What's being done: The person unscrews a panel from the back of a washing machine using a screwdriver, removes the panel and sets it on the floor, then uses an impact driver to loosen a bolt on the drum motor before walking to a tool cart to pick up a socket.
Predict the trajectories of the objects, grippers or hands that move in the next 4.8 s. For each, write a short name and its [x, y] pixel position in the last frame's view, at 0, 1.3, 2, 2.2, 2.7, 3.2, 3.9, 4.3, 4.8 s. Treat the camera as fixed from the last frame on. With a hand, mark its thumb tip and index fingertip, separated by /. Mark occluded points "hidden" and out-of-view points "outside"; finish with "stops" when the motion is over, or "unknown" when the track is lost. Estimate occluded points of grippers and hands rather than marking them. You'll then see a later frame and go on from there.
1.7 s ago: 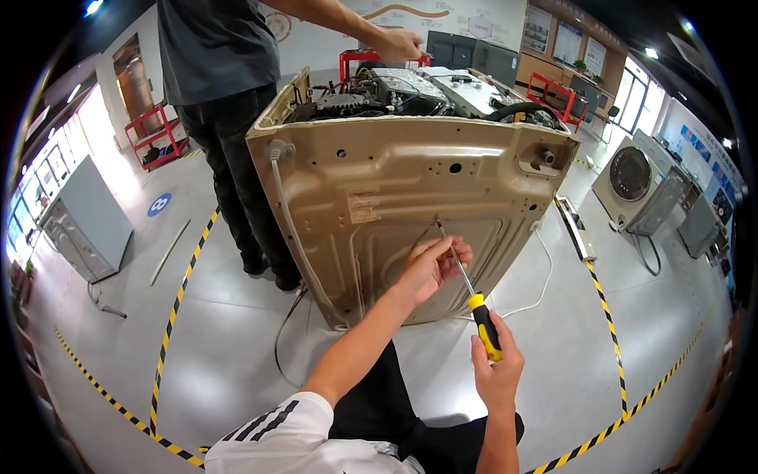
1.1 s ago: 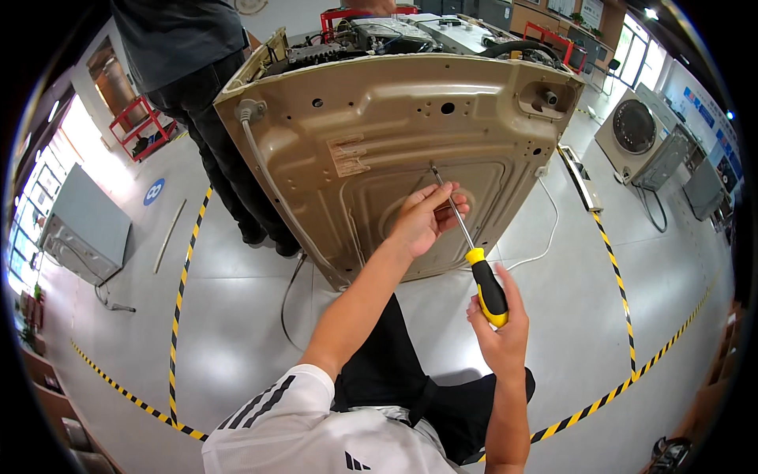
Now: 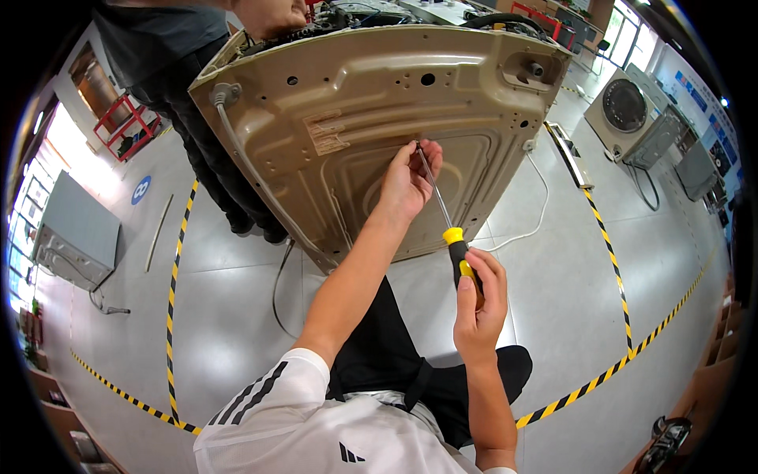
yellow and black screwdriver: [454, 236] [453, 235] [468, 287] [460, 304] [442, 307] [385, 307] [481, 272] [482, 264] [484, 271]
left hand: [412, 143]/[424, 144] [410, 144]/[418, 145] [427, 183]/[438, 182] [413, 199]/[423, 198] [387, 257]/[397, 263] [366, 263]/[375, 266] [471, 233]/[472, 237] [475, 224]/[475, 229] [479, 230]/[480, 234]
right hand: [456, 283]/[473, 255] [462, 286]/[471, 261] [470, 323]/[481, 304] [469, 331]/[474, 317] [459, 324]/[455, 315] [393, 326]/[392, 315] [490, 286]/[486, 281] [490, 278]/[488, 274] unknown

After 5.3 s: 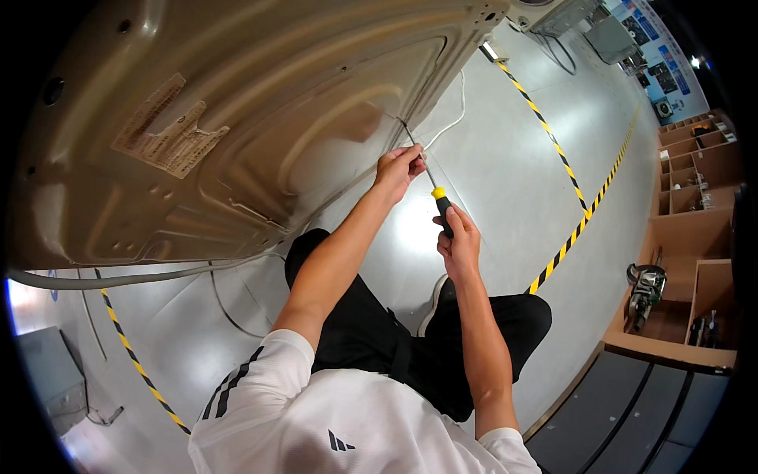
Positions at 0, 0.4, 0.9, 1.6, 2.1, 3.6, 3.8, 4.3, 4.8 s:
yellow and black screwdriver: [438, 192] [438, 194] [442, 190] [429, 190] [431, 187] [430, 183] stops
small metal screw: [402, 121] [402, 121] [396, 122] [379, 128] [381, 128] [382, 126] [379, 126] [384, 125] hidden
left hand: [418, 145]/[422, 149] [417, 146]/[421, 150] [414, 144]/[419, 148] [399, 143]/[401, 146] [397, 138]/[401, 143] [398, 140]/[401, 147] [394, 141]/[396, 146] [393, 140]/[396, 145] [371, 119]/[374, 125]
right hand: [451, 209]/[445, 202] [449, 212]/[445, 203] [448, 212]/[456, 197] [448, 205]/[436, 201] [458, 204]/[438, 201] [450, 205]/[448, 189] [460, 199]/[450, 194] [458, 203]/[450, 194] [444, 211]/[453, 188]

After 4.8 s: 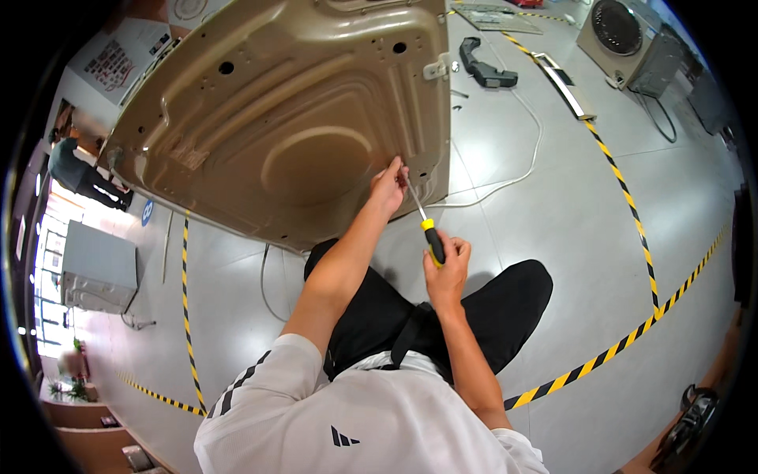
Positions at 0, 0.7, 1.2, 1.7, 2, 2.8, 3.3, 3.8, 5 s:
yellow and black screwdriver: [428, 224] [422, 230] [427, 228] [419, 274] [397, 289] [399, 264] [391, 269] [394, 268] [403, 263]
left hand: [396, 158]/[400, 164] [396, 158]/[402, 161] [398, 159]/[402, 161] [370, 217]/[373, 215] [347, 245]/[350, 242] [361, 244]/[367, 243] [375, 234]/[377, 236] [379, 228]/[382, 230] [337, 204]/[345, 229]
right hand: [429, 252]/[442, 231] [427, 251]/[423, 244] [430, 254]/[444, 235] [428, 287]/[425, 280] [410, 297]/[405, 293] [406, 273]/[410, 268] [391, 284]/[397, 279] [387, 282]/[397, 274] [404, 274]/[404, 272]

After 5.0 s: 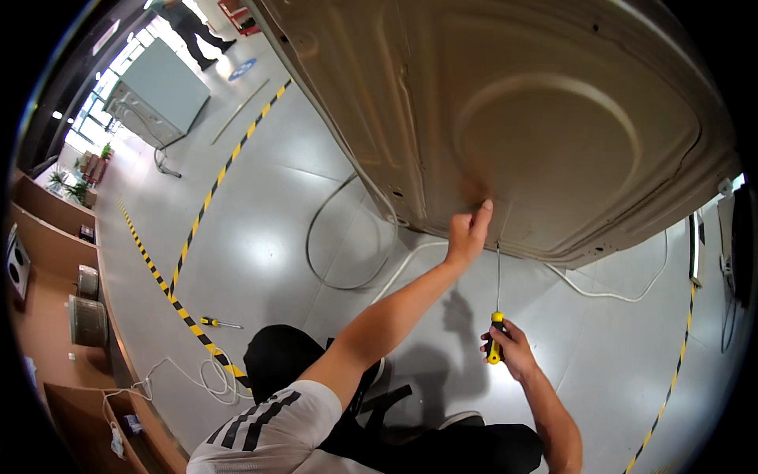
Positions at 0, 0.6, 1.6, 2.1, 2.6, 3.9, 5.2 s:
yellow and black screwdriver: [497, 316] [480, 314] [484, 312] [484, 314] [478, 313] stops
left hand: [488, 203]/[474, 238] [485, 257]/[473, 280] [495, 266]/[493, 279] [496, 269]/[493, 281] [494, 268]/[490, 279] [493, 265]/[490, 275] [490, 261]/[491, 270]
right hand: [492, 330]/[490, 324] [486, 323]/[473, 317] [489, 337]/[466, 331] [481, 343]/[477, 329] [476, 340]/[466, 332] [485, 335]/[462, 331] [474, 337]/[468, 335]

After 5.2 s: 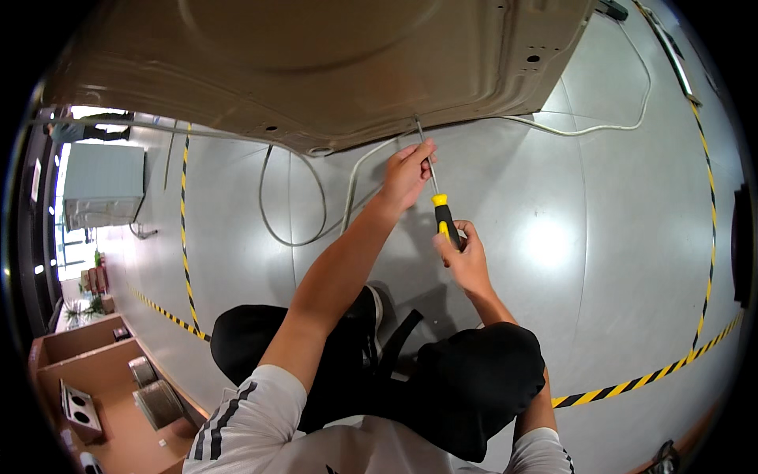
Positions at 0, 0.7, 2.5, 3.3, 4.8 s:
yellow and black screwdriver: [439, 200] [441, 201] [440, 216] [459, 216] [542, 269]
small metal screw: [418, 121] [421, 120] [411, 134] [414, 132] hidden
left hand: [427, 139]/[437, 149] [428, 138]/[439, 144] [414, 141]/[422, 140] [411, 133]/[416, 138] [284, 122]/[293, 137]
right hand: [445, 231]/[443, 231] [456, 222]/[430, 230] [446, 239]/[444, 222] [464, 242]/[468, 220] [545, 221]/[555, 209]

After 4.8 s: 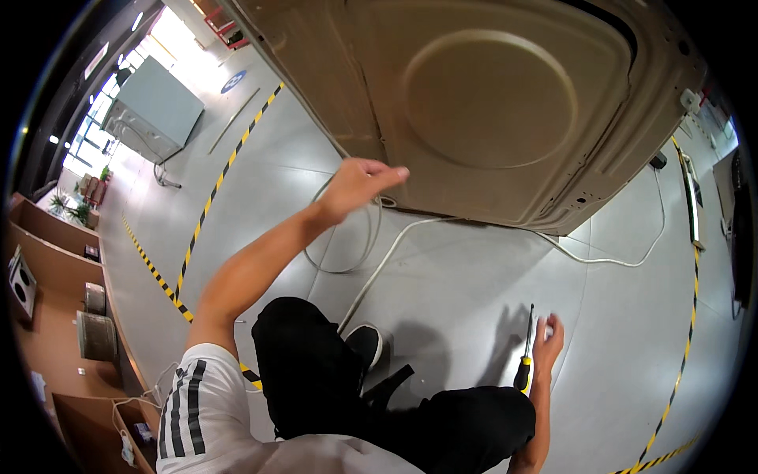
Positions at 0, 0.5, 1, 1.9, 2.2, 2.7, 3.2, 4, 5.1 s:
beige metal access panel: [490, 101] [463, 171] [456, 172] [434, 219] [487, 252] [610, 361] [590, 368] [577, 356] [572, 348]
left hand: [406, 172]/[398, 185] [396, 180]/[381, 185] [386, 180]/[367, 186] [366, 210]/[366, 203] [387, 219]/[382, 211] [430, 270]/[415, 279] [430, 280]/[419, 290] [432, 268]/[445, 280] [451, 299]/[457, 298]
right hand: [541, 322]/[552, 315] [523, 250]/[564, 244] [511, 190]/[531, 179] [491, 259]/[498, 253] [526, 320]/[535, 306] [605, 395]/[609, 382] [566, 391]/[573, 380] [549, 376]/[561, 362] [507, 306]/[487, 312]

